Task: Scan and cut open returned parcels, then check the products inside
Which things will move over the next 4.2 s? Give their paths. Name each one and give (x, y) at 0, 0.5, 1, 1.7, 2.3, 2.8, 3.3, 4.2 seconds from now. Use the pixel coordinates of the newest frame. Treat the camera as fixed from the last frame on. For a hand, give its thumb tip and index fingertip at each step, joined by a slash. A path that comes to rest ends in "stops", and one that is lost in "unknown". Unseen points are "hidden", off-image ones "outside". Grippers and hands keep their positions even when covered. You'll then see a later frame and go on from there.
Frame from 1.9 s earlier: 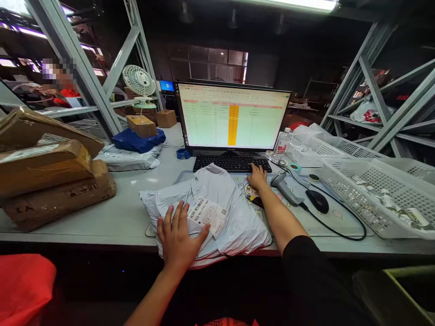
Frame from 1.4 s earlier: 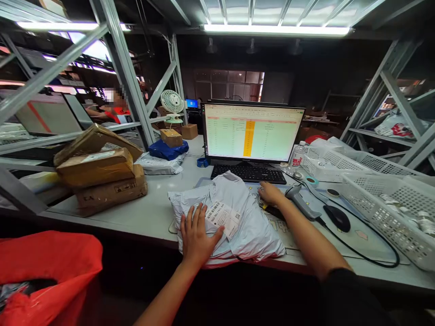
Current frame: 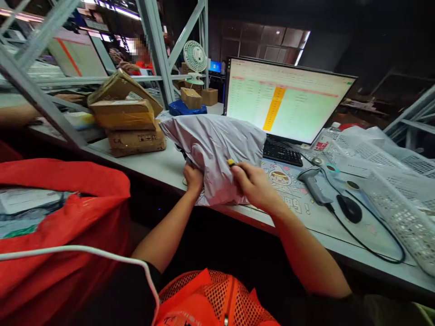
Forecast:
white plastic mailer bag: hidden (215, 157) (227, 182) (213, 190) (213, 194) (225, 211) (224, 193) (210, 195)
black and yellow utility knife: (238, 169) (267, 199) (293, 195) (297, 205) stops
yellow and white product pouch: hidden hidden hidden hidden hidden hidden (240, 212) (224, 189)
right hand: (232, 166)/(233, 177) (249, 189)/(263, 205) (285, 186)/(288, 184) (240, 160)/(233, 162) (237, 186)/(227, 170) (232, 174)/(226, 172) (259, 148)/(258, 147) (258, 198)/(265, 180)

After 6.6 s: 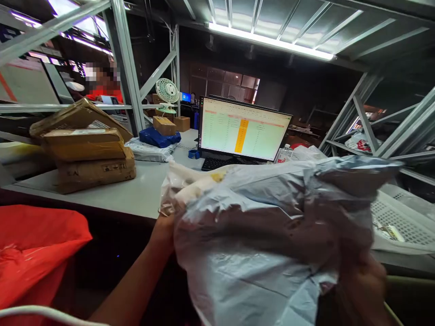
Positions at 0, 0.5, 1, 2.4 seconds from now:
white plastic mailer bag: (272, 235) (324, 272) outside hidden
yellow and white product pouch: hidden hidden (199, 190) (230, 238)
grey barcode scanner: (278, 194) (278, 194) (278, 194) (290, 193)

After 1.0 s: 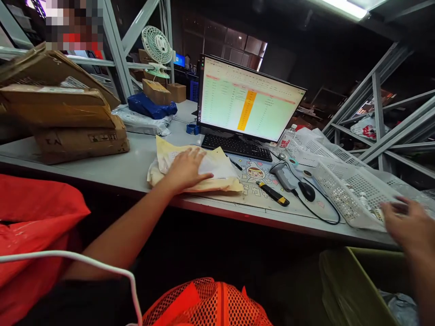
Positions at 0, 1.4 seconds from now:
yellow and white product pouch: (200, 168) (233, 217)
grey barcode scanner: (283, 176) (297, 176)
left hand: (204, 173)/(201, 156) (217, 192)/(218, 199)
right hand: (357, 193)/(356, 184) (301, 188)/(303, 188)

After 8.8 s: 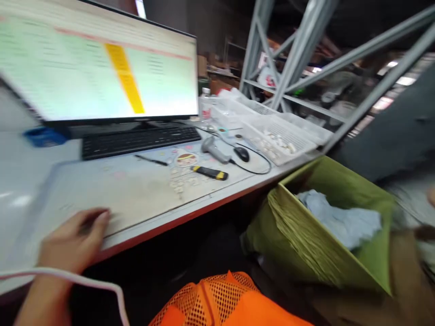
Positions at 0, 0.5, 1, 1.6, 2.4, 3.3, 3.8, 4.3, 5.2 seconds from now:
grey barcode scanner: (215, 149) (215, 149) (215, 149) (215, 149) (215, 149) (215, 149) (211, 150) (192, 130) (203, 155)
brown box with yellow tape: hidden hidden hidden (71, 182) (117, 188) (119, 187) (140, 211) (152, 213) (21, 203)

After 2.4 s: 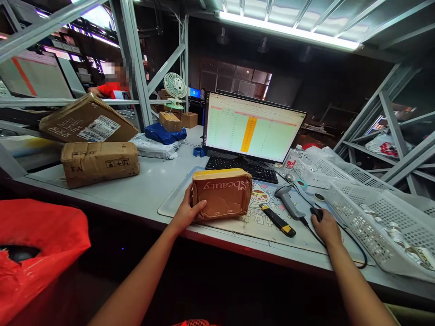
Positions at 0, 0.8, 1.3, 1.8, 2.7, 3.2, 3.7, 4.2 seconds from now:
grey barcode scanner: (289, 201) (289, 201) (286, 197) (284, 176) (278, 198) hidden hidden hidden
brown box with yellow tape: (222, 194) (223, 194) (227, 217) (228, 223) (190, 181) stops
left hand: (205, 199)/(197, 183) (206, 200)/(196, 182) (212, 235)/(218, 219) (207, 246)/(221, 241) (182, 195)/(163, 178) stops
right hand: (314, 215)/(318, 210) (311, 209)/(316, 203) (283, 206)/(290, 201) (291, 187)/(296, 188) (276, 204)/(282, 197) (262, 181)/(263, 175) (258, 180)/(259, 174) (257, 188)/(257, 180)

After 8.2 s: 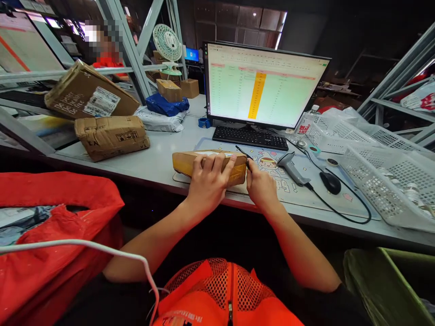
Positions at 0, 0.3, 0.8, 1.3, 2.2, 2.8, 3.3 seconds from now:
black and yellow utility knife: (249, 167) (246, 182) (263, 159) (265, 166) (267, 172) (277, 176) hidden
brown box with yellow tape: (209, 168) (209, 168) (207, 160) (197, 159) (196, 152) (204, 155) (205, 157)
left hand: (221, 177)/(234, 156) (222, 178)/(235, 154) (202, 180)/(182, 144) (192, 178)/(175, 143) (172, 165)/(163, 140) (189, 156)/(173, 137) (194, 155)/(199, 149)
right hand: (248, 171)/(248, 159) (246, 182)/(245, 172) (255, 160)/(245, 152) (218, 155)/(201, 149) (259, 170)/(250, 163) (201, 139)/(200, 135) unknown

